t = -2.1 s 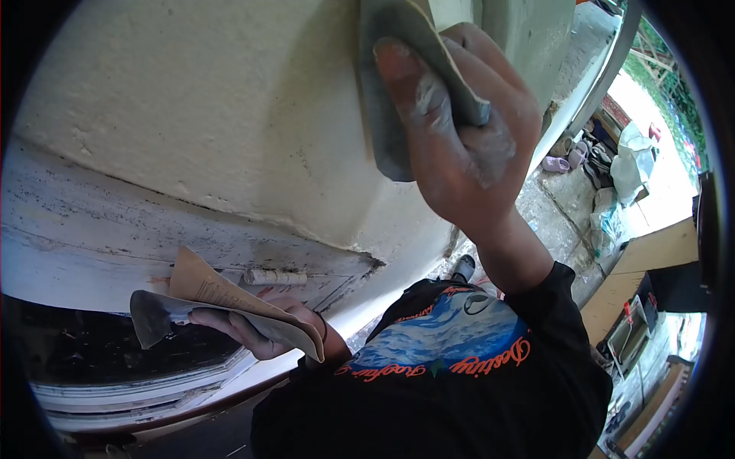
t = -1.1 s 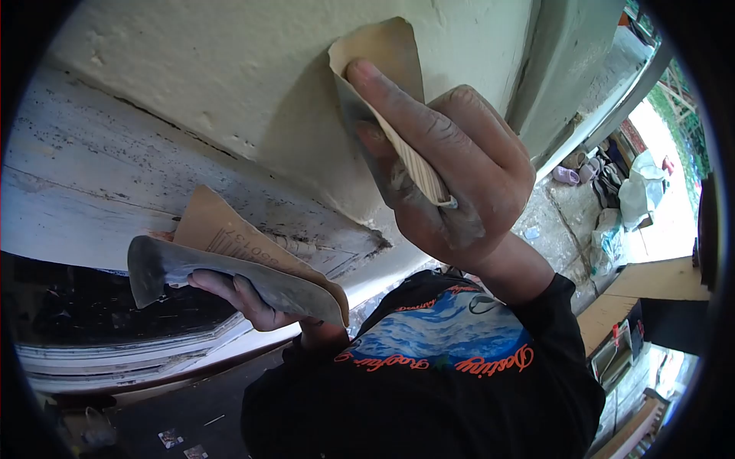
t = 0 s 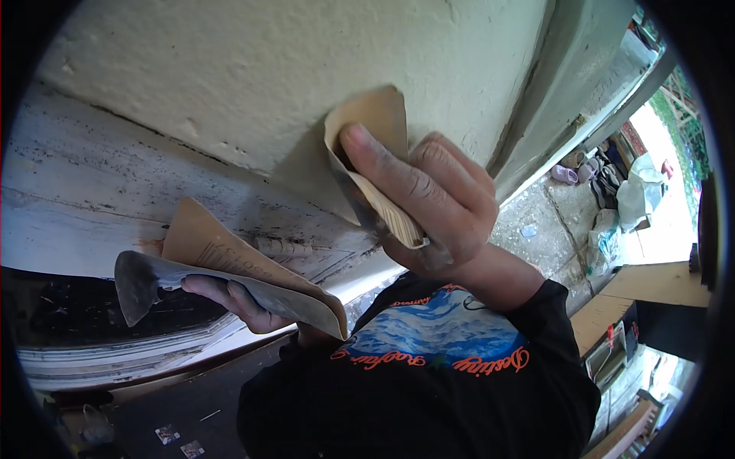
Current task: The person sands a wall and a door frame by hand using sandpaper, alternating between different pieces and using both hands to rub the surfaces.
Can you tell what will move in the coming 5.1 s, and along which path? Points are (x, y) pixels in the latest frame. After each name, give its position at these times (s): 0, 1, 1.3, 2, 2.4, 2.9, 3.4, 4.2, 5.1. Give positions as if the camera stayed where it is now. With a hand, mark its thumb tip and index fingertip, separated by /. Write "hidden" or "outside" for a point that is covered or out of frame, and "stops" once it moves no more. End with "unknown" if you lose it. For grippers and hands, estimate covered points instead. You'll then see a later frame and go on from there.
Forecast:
small folded sandpaper piece: (367, 155) (362, 174) (482, 124) (449, 163) (446, 178) (467, 167) (433, 202) (431, 205) (442, 198)
large folded sandpaper sheet: (220, 273) (224, 267) (231, 267) (228, 261) (228, 260) (222, 266) (214, 266) (215, 261) (208, 260)
left hand: (300, 322)/(205, 271) (252, 284)/(218, 284) (249, 286)/(213, 281) (260, 291)/(215, 279) (261, 292)/(218, 278) (271, 290)/(222, 274) (272, 279)/(207, 268) (293, 300)/(215, 279) (272, 271)/(216, 278)
right hand: (357, 206)/(354, 134) (348, 183)/(352, 144) (464, 134)/(480, 92) (423, 178)/(426, 141) (431, 188)/(438, 156) (457, 180)/(467, 137) (429, 213)/(428, 177) (425, 210)/(427, 180) (433, 213)/(440, 172)

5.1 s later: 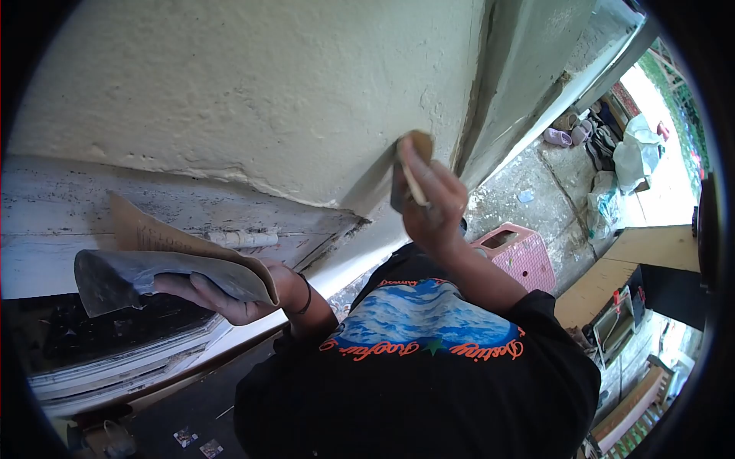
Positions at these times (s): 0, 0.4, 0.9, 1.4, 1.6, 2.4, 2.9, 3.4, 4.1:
small folded sandpaper piece: (411, 168) (408, 168) (424, 158) (393, 178) (394, 173) (394, 179) (397, 175) (453, 153) (441, 175)
large folded sandpaper sheet: (170, 262) (171, 258) (164, 253) (164, 254) (166, 260) (174, 265) (174, 265) (178, 251) (179, 241)
left hand: (232, 265)/(180, 277) (231, 268)/(184, 265) (230, 274)/(183, 262) (236, 269)/(172, 269) (255, 301)/(171, 264) (236, 276)/(182, 271) (232, 273)/(173, 276) (241, 274)/(187, 263) (228, 272)/(191, 259)
right hand: (405, 184)/(404, 139) (400, 179)/(398, 136) (415, 173)/(417, 128) (397, 189)/(393, 145) (394, 186)/(396, 141) (387, 193)/(379, 147) (392, 187)/(387, 141) (452, 144)/(460, 115) (459, 161)/(448, 148)

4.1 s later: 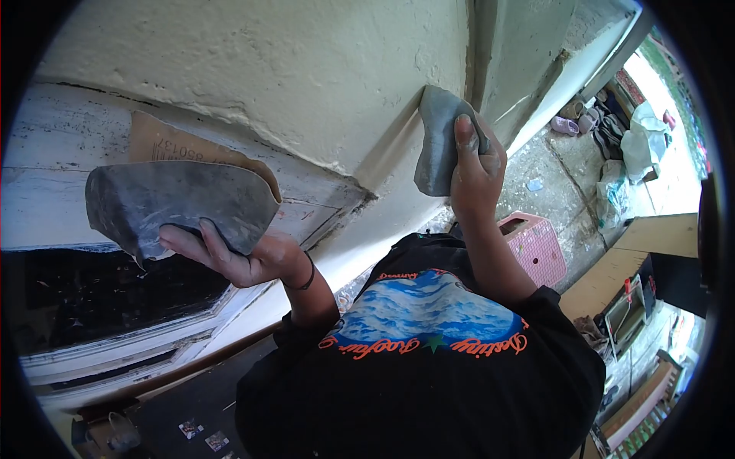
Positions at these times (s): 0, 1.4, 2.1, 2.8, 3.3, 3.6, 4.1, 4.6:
small folded sandpaper piece: (442, 138) (392, 129) (374, 123) (363, 210) (358, 249) (351, 242) (357, 239) (332, 260)
large folded sandpaper sheet: (181, 197) (191, 206) (195, 201) (419, 255) (396, 262) (390, 257) (408, 270) (411, 261)
left hand: (229, 230)/(192, 215) (240, 238)/(195, 220) (239, 240)/(194, 218) (373, 261)/(384, 246) (356, 269)/(365, 284) (353, 262)/(363, 273) (361, 257)/(366, 241) (338, 273)/(319, 251)
right hand: (459, 121)/(448, 112) (380, 150)/(376, 110) (356, 156)/(345, 116) (430, 242)/(410, 225) (430, 212)/(394, 224) (442, 214)/(402, 214) (466, 264)/(416, 241) (431, 260)/(422, 244)

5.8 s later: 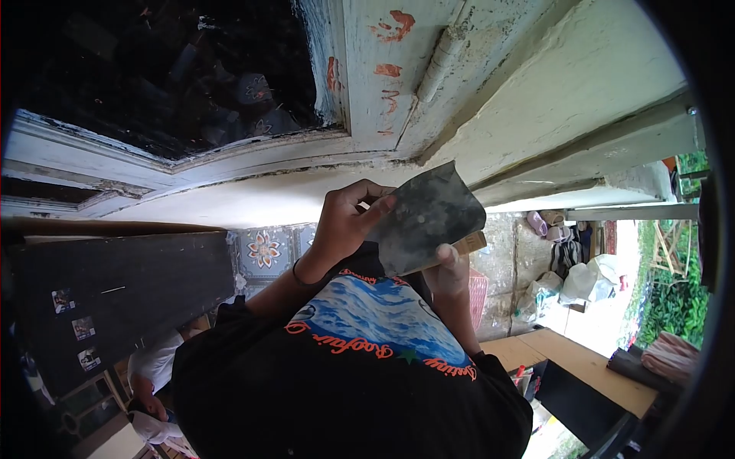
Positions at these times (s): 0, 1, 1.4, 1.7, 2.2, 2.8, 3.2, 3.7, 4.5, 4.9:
small folded sandpaper piece: (376, 169) (324, 52) (306, 40) (300, 41) (295, 41) (290, 42) (286, 42) (290, 42) (282, 48) (284, 45)
large folded sandpaper sheet: (430, 220) (528, 97) (599, 42) hidden hidden hidden (636, 45) hidden hidden hidden
left hand: (394, 201)/(390, 198) (396, 122)/(352, 112) (395, 72)/(330, 20) (382, 77)/(336, 23) unknown
right hand: (444, 249)/(432, 200) (506, 102)/(554, 77) (574, 50)/(621, 28) unknown

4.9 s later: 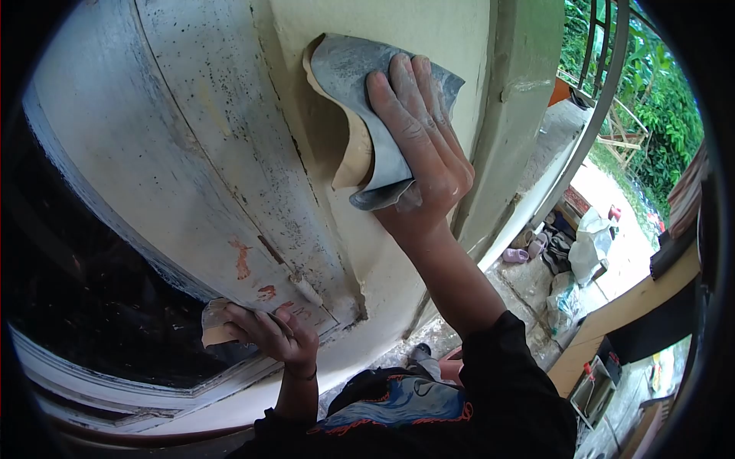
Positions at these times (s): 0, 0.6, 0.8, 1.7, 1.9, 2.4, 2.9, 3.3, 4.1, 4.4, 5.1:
small folded sandpaper piece: (223, 325) hidden hidden (224, 322) (227, 323) (242, 322) (264, 322) stops
large folded sandpaper sheet: (370, 115) (351, 114) (344, 185) (363, 143) (374, 262) (399, 238) (404, 258) (403, 267) (398, 261) (404, 278) (406, 264)
right hand: (353, 135)/(370, 76) (344, 133)/(350, 72) (333, 191)/(328, 151) (342, 161)/(369, 101) (364, 266)/(366, 241) (396, 243)/(398, 212) (402, 269)/(405, 242) (396, 281)/(404, 253) (392, 276)/(391, 257) (400, 288)/(400, 267) (387, 283)/(396, 251)

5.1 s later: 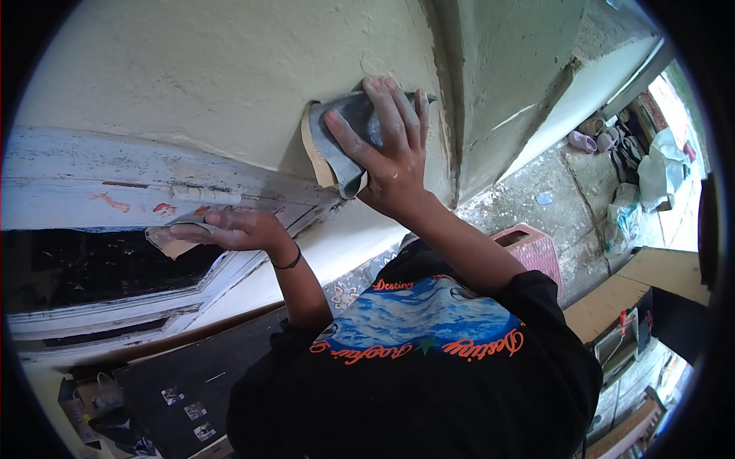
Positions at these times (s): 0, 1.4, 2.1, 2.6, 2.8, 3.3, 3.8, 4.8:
large folded sandpaper sheet: (356, 138) (399, 125) (382, 112) (369, 56) (397, 122) (365, 81) (387, 93) (425, 165)
right hand: (338, 164)/(320, 123) (386, 130)/(383, 98) (368, 135)/(362, 78) (367, 107)/(346, 38) (382, 136)/(377, 91) (359, 110)/(350, 55) (383, 129)/(380, 77) (410, 169)/(413, 139)

